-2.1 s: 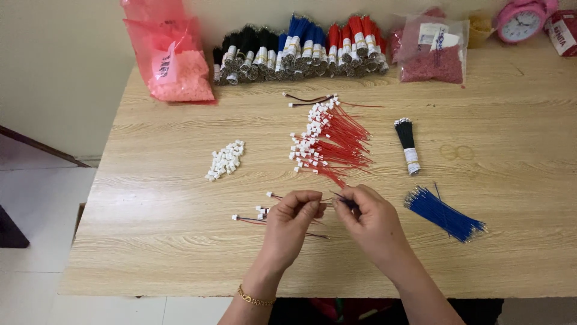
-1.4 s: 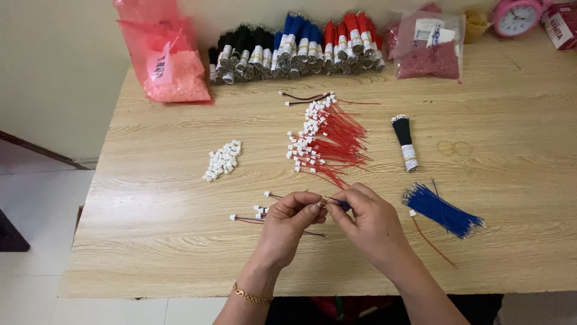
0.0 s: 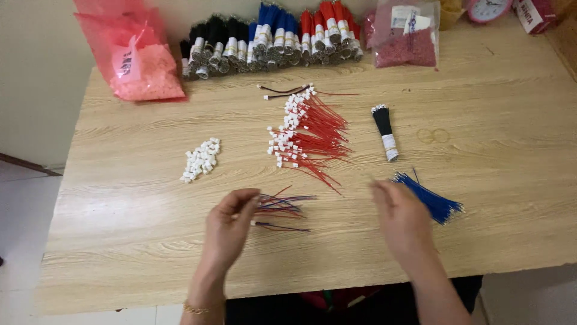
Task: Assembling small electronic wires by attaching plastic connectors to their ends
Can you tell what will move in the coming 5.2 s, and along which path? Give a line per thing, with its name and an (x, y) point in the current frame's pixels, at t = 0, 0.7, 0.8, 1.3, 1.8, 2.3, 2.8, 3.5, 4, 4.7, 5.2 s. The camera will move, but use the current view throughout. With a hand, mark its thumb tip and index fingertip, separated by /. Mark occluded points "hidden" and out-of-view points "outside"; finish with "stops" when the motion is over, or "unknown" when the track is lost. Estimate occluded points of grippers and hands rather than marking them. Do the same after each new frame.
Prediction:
small bunch of blue wires: hidden (346, 211) (339, 210) (329, 211) (328, 202) (323, 207) (317, 209) (331, 184) (327, 192) (318, 205) (322, 209)
red wire with white connector: hidden (324, 204) (323, 204) (308, 210) (299, 203) (296, 205) (300, 205) hidden hidden hidden hidden
red wire with white connector: hidden hidden hidden hidden hidden hidden hidden (282, 170) (292, 174) (297, 201) (300, 202)
left hand: (256, 203)/(259, 194) (325, 208)/(329, 196) (320, 205)/(327, 203) (308, 209)/(309, 210) (295, 202)/(295, 194) (292, 203)/(298, 196) (297, 207)/(299, 200) (275, 178)/(274, 169) (280, 174)/(280, 170) (290, 200)/(293, 190) (293, 205)/(295, 196)
right hand: (373, 193)/(371, 187) (336, 213)/(341, 213) (327, 212)/(329, 206) (315, 213)/(314, 217) (314, 206)/(313, 205) (310, 210)/(310, 205) (308, 211)/(311, 204) (326, 184)/(326, 186) (317, 192)/(316, 188) (309, 206)/(307, 205) (310, 209)/(312, 212)

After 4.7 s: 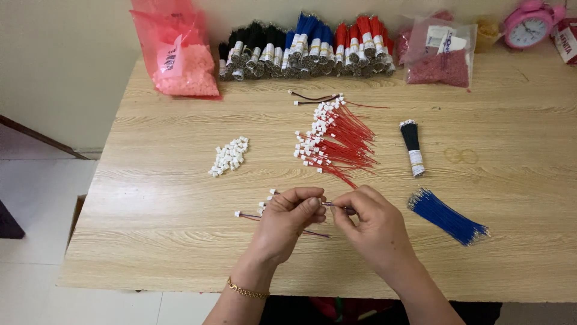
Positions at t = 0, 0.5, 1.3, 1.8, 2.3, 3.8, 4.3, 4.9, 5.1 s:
small bunch of blue wires: hidden hidden hidden (444, 206) (470, 177) (376, 187) (370, 180) (385, 171) (376, 171)
red wire with white connector: (323, 204) (326, 205) (289, 195) hidden hidden hidden hidden hidden hidden
red wire with white connector: hidden hidden hidden hidden hidden (318, 159) (312, 161) (298, 140) (309, 151)
left hand: (317, 203)/(320, 194) (319, 208)/(321, 199) (271, 201)/(275, 192) (306, 207)/(306, 196) (316, 208)/(322, 196) (309, 155)/(309, 151) (300, 163)/(302, 159) (281, 142)/(284, 134) (292, 152)/(292, 141)
right hand: (337, 210)/(335, 208) (337, 213)/(339, 215) (408, 210)/(415, 196) (441, 207)/(445, 207) (476, 185)/(467, 181) (374, 189)/(370, 188) (357, 180)/(354, 177) (370, 171)/(366, 173) (362, 174)/(359, 172)

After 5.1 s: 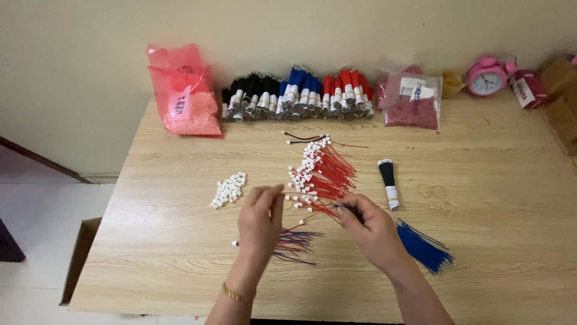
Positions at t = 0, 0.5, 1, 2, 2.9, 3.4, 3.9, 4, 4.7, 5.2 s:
small bunch of blue wires: (351, 210) (333, 218) (330, 221) (335, 225) (366, 208) (350, 224) (336, 231) stops
red wire with white connector: (296, 193) (311, 216) (309, 219) (314, 226) (285, 231) hidden hidden hidden hidden hidden
red wire with white connector: (315, 213) (315, 213) (315, 213) (315, 213) (315, 213) (317, 220) (307, 223) (308, 225) (304, 228) (305, 230)
left hand: (281, 195)/(282, 185) (309, 220)/(310, 215) (305, 220)/(306, 221) (309, 227)/(313, 220) (280, 236)/(276, 226) (314, 234)/(315, 228) (317, 229)/(319, 222) (317, 229)/(319, 225) (310, 229)/(314, 222) (310, 231)/(315, 225)
right hand: (339, 212)/(337, 210) (321, 220)/(319, 215) (316, 224)/(315, 222) (323, 228)/(324, 223) (360, 209)/(359, 212) (344, 227)/(342, 225) (328, 229)/(326, 229) (328, 229)/(326, 229) (326, 232)/(325, 228) (324, 233)/(325, 231)

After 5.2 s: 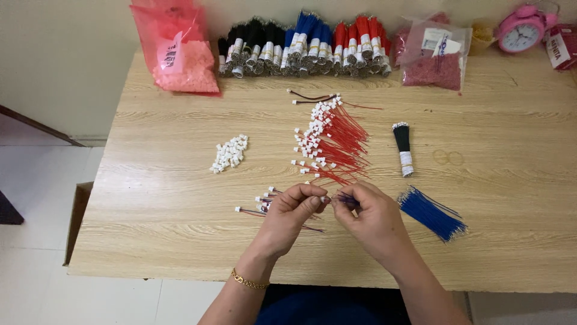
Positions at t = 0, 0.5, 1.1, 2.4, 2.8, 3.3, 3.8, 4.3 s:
small bunch of blue wires: (348, 200) (354, 194) (360, 188) (342, 188) (348, 189) (346, 192) stops
left hand: (320, 199)/(325, 193) (310, 202)/(315, 198) (312, 190)/(309, 182) (323, 186)/(324, 180) (323, 189)/(326, 183) (315, 189)/(322, 181) stops
right hand: (337, 201)/(338, 199) (331, 199)/(328, 199) (353, 187)/(353, 190) (334, 187)/(330, 185) (335, 190)/(333, 188) (332, 193)/(334, 190) stops

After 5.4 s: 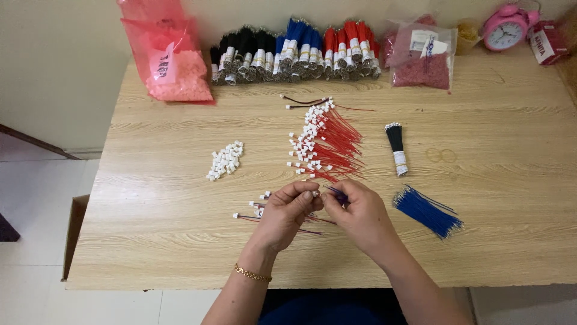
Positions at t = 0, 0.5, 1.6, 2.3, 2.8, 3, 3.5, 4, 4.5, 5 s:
small bunch of blue wires: (339, 195) (333, 202) (347, 184) (348, 190) (343, 196) (340, 198) (340, 200) (339, 200) (354, 197) (366, 194)
red wire with white connector: hidden hidden (315, 179) (326, 184) (320, 190) (317, 191) (316, 194) (322, 196) (292, 200) hidden
red wire with white connector: hidden hidden hidden hidden hidden hidden hidden hidden (358, 196) (346, 191)
left hand: (310, 195)/(316, 187) (311, 199)/(317, 192) (305, 177)/(306, 173) (321, 188)/(324, 186) (312, 191)/(314, 183) (311, 193)/(313, 185) (309, 195)/(311, 188) (319, 203)/(316, 195) (280, 200)/(276, 195) (338, 198)/(337, 193)
right hand: (325, 198)/(327, 197) (320, 199)/(321, 201) (343, 183)/(339, 183) (335, 192)/(332, 186) (326, 197)/(327, 194) (325, 197)/(326, 196) (323, 199)/(327, 201) (324, 206)/(327, 207) (381, 176)/(376, 175) (358, 195)/(357, 191)

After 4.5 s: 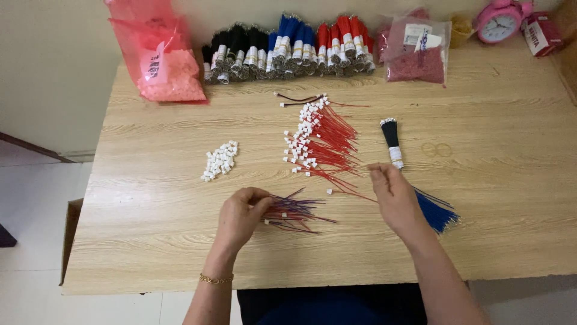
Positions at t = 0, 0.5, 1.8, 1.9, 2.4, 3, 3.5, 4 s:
small bunch of blue wires: (348, 195) (361, 192) (334, 196) (332, 195) (331, 195) (333, 197) (332, 201) (333, 204)
red wire with white connector: (352, 194) (341, 189) (312, 202) (314, 200) (311, 190) (307, 195) stops
left hand: (275, 200)/(270, 194) (334, 196)/(332, 191) (313, 194)/(313, 190) (314, 193)/(315, 187) (310, 190)/(310, 177) (311, 196)/(309, 186) (305, 196)/(307, 189) (305, 199)/(305, 187)
right hand: (375, 173)/(371, 172) (352, 193)/(351, 188) (320, 194)/(323, 194) (320, 191)/(322, 194) (322, 193)/(324, 191) (322, 193)/(322, 192) (319, 199)/(321, 199) (318, 202)/(320, 205)

